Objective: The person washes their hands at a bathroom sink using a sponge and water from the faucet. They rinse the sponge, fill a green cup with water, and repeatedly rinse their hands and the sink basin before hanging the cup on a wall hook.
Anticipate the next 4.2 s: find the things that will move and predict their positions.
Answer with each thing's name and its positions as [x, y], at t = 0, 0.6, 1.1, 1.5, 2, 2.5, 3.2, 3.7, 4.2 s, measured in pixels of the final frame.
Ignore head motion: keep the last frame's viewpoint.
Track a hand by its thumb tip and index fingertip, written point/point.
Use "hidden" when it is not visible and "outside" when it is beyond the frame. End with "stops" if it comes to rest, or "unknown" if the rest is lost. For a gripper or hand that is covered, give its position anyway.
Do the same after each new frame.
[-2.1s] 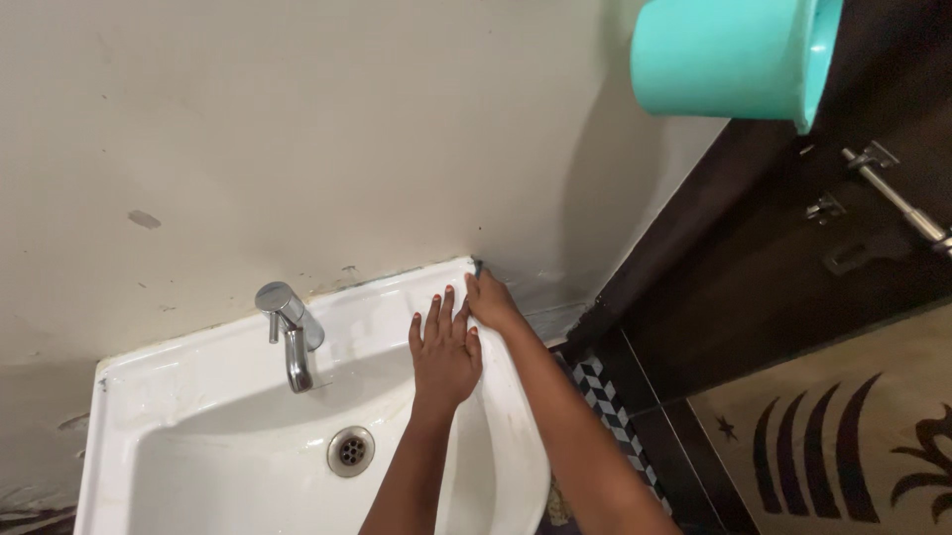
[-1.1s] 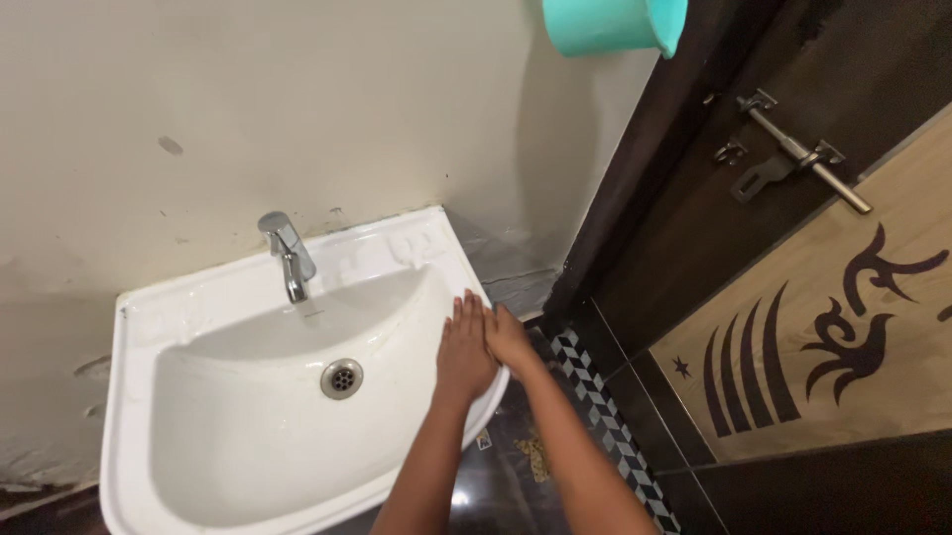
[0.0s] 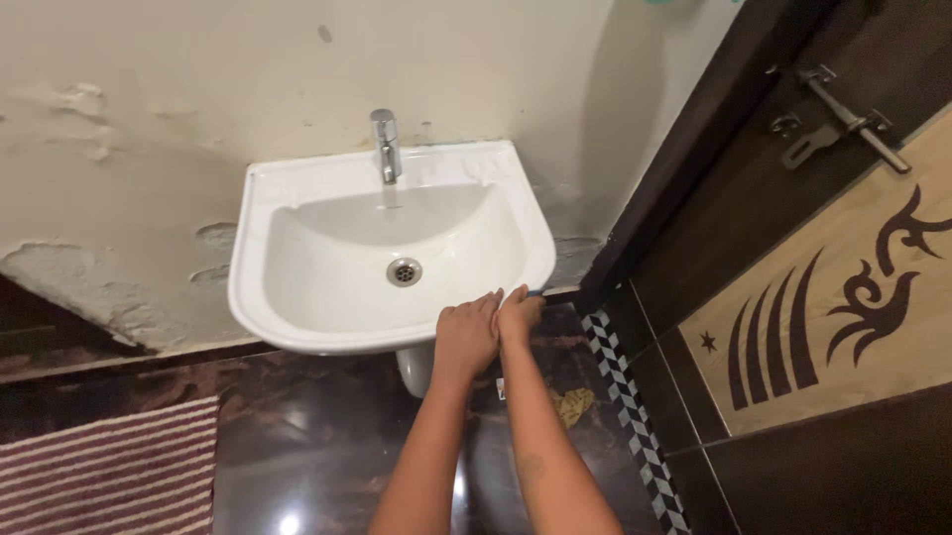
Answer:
dark blue scrub sponge: [534, 293] [396, 338] [399, 359] [346, 351] [284, 342] [355, 355] [476, 314] [356, 345] [398, 339]
left hand: [497, 313]/[499, 292] [349, 360]/[349, 330] [258, 357]/[278, 340] [182, 380]/[261, 344] [188, 369]/[263, 337] [297, 342]/[254, 328] [336, 339]/[332, 346] [336, 337]/[331, 343] [338, 332]/[338, 332]
right hand: [522, 286]/[526, 302] [387, 323]/[374, 333] [412, 381]/[391, 335] [292, 356]/[249, 335] [317, 355]/[294, 333] [384, 366]/[357, 347] [489, 311]/[486, 312] [370, 355]/[372, 351] [406, 350]/[403, 347]

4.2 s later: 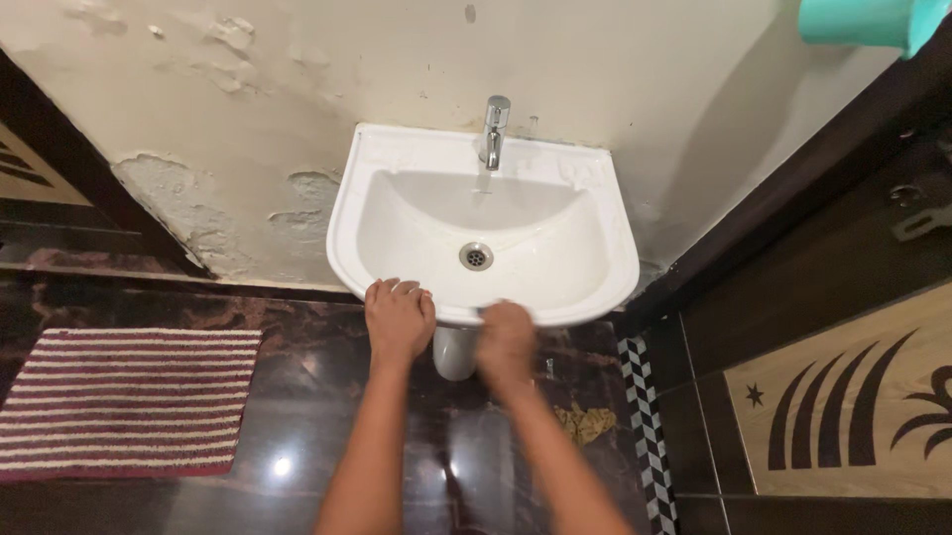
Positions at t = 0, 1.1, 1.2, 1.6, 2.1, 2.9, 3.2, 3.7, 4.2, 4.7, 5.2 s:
dark blue scrub sponge: [482, 312] [437, 307] [466, 312] [345, 274] [353, 279] [352, 218] [358, 181] [358, 171] [356, 169] [364, 152] [353, 150]
left hand: [426, 294]/[423, 294] [366, 283]/[359, 265] [364, 282]/[358, 265] [320, 271]/[335, 250] [301, 255]/[333, 243] [351, 241]/[337, 221] [351, 219]/[338, 200] [357, 206]/[346, 177] [357, 201]/[347, 169] [359, 187]/[351, 161] [360, 179]/[350, 157]
right hand: [488, 324]/[486, 321] [458, 324]/[439, 310] [479, 326]/[465, 308] [358, 297]/[352, 266] [365, 300]/[360, 272] [355, 241]/[356, 210] [357, 198]/[365, 173] [360, 186]/[364, 163] [363, 182]/[359, 169] [369, 155]/[364, 149] [363, 154]/[358, 148]

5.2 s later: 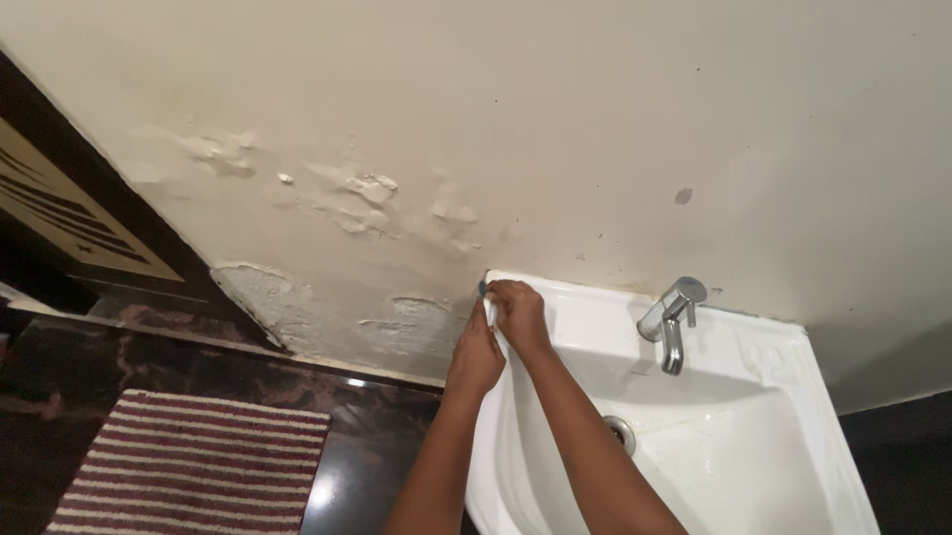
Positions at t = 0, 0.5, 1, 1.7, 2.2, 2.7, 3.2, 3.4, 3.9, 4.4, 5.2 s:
dark blue scrub sponge: [483, 288] [502, 291] [589, 305] [664, 376] [630, 388] [639, 380] [623, 426] [622, 422] [610, 432] [621, 432] [610, 432]
left hand: [489, 327]/[477, 294] [489, 326]/[475, 295] [485, 333]/[479, 289] [527, 345]/[519, 307] [663, 309]/[699, 298] [702, 295]/[685, 289] [624, 379]/[620, 380] [612, 387]/[619, 388] [603, 400]/[595, 410] [617, 406]/[608, 414] [612, 408]/[602, 410]
right hand: [494, 294]/[490, 286] [509, 303]/[510, 286] [559, 330]/[584, 302] [667, 388]/[667, 375] [644, 375]/[627, 374] [614, 378]/[612, 373] [619, 373]/[619, 396] [632, 380]/[623, 383] [617, 386]/[615, 382] [614, 400]/[618, 396] [617, 398]/[617, 400]

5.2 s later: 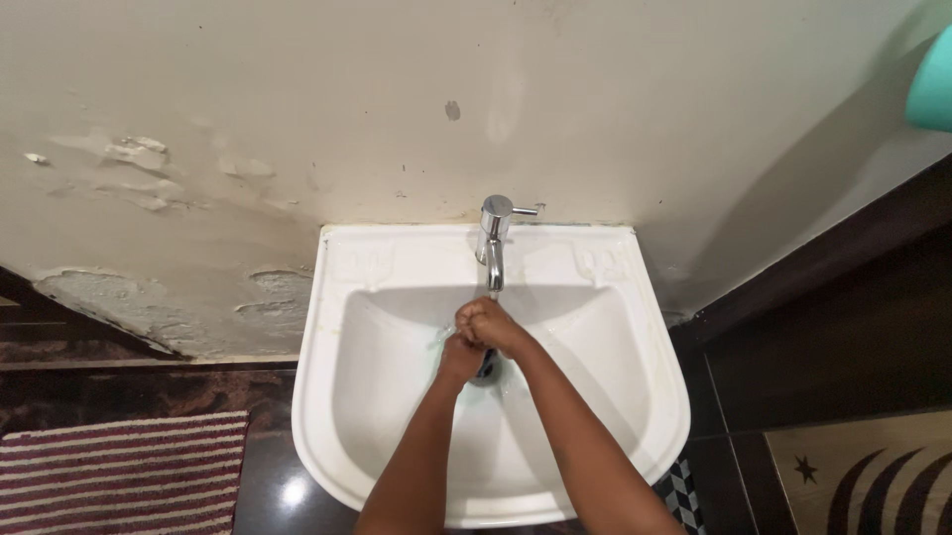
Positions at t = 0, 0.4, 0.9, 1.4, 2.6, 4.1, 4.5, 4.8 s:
dark blue scrub sponge: [488, 361] [487, 369] [482, 335] [494, 323] [507, 306] [787, 121] outside outside
left hand: [486, 339]/[480, 342] [489, 336]/[483, 334] [485, 323]/[480, 316] [484, 316]/[493, 299] [504, 322]/[497, 303] [777, 123]/[791, 95] outside outside
right hand: [476, 328]/[473, 329] [466, 329]/[462, 327] [493, 252]/[505, 234] [504, 347]/[499, 299] [517, 318]/[516, 300] [796, 143]/[818, 110] outside outside

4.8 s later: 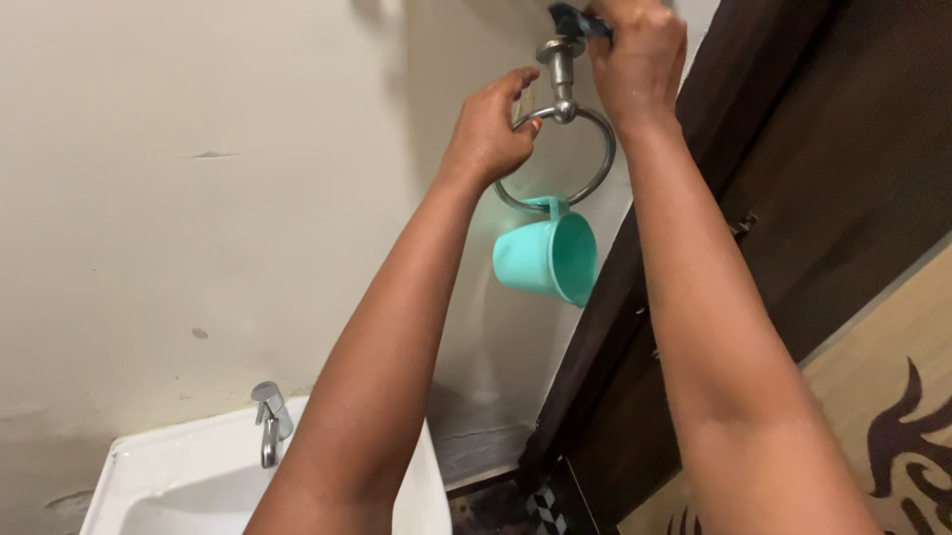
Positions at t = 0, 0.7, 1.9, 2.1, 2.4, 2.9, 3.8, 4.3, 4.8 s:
green plastic cup with handle: [546, 257] [546, 257] [399, 419] [348, 487] [309, 519] [293, 525] [307, 534] stops
left hand: [536, 125]/[534, 72] [527, 156]/[519, 100] [292, 410]/[294, 388] [261, 456]/[265, 427] [258, 450]/[275, 411] [288, 425]/[302, 407] [292, 417]/[276, 396] [304, 438]/[285, 421] [307, 431]/[291, 442]
right hand: [598, 33]/[591, 15] [608, 88]/[618, 37] [403, 447]/[408, 424] [370, 509]/[363, 496] outside/[328, 524] outside [334, 499]/[323, 494] [359, 444]/[346, 439] [315, 443]/[340, 402]

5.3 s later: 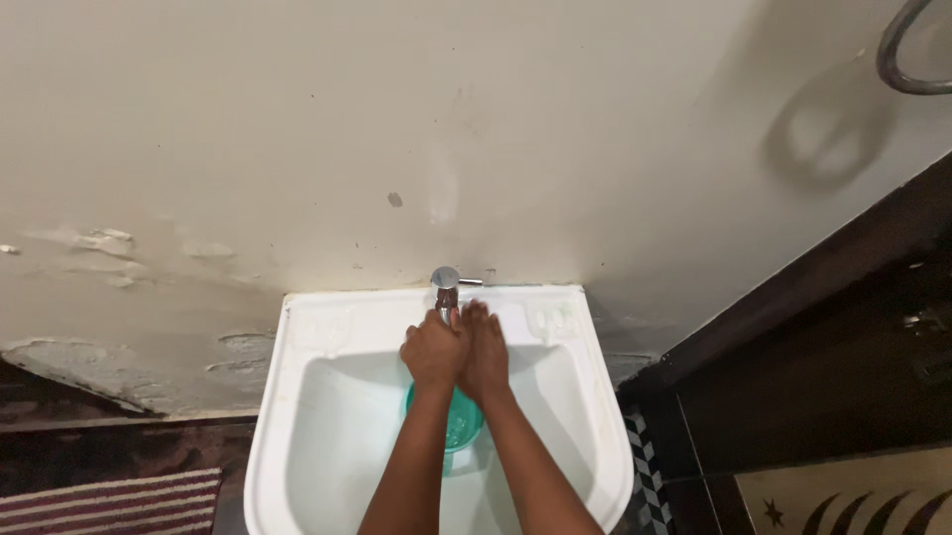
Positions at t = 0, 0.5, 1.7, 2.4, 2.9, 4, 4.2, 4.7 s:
left hand: [457, 314]/[443, 326] [456, 314]/[442, 327] [458, 314]/[447, 329] [456, 313]/[446, 330] [466, 327]/[444, 339] [299, 406]/[281, 363] [312, 402]/[289, 360] [291, 399]/[289, 355]
right hand: [445, 343]/[467, 303] [517, 325]/[566, 313] [464, 326]/[477, 297] [525, 328]/[562, 299] [547, 323]/[564, 299] [306, 391]/[313, 373] [267, 395]/[287, 358] [328, 364]/[376, 338]

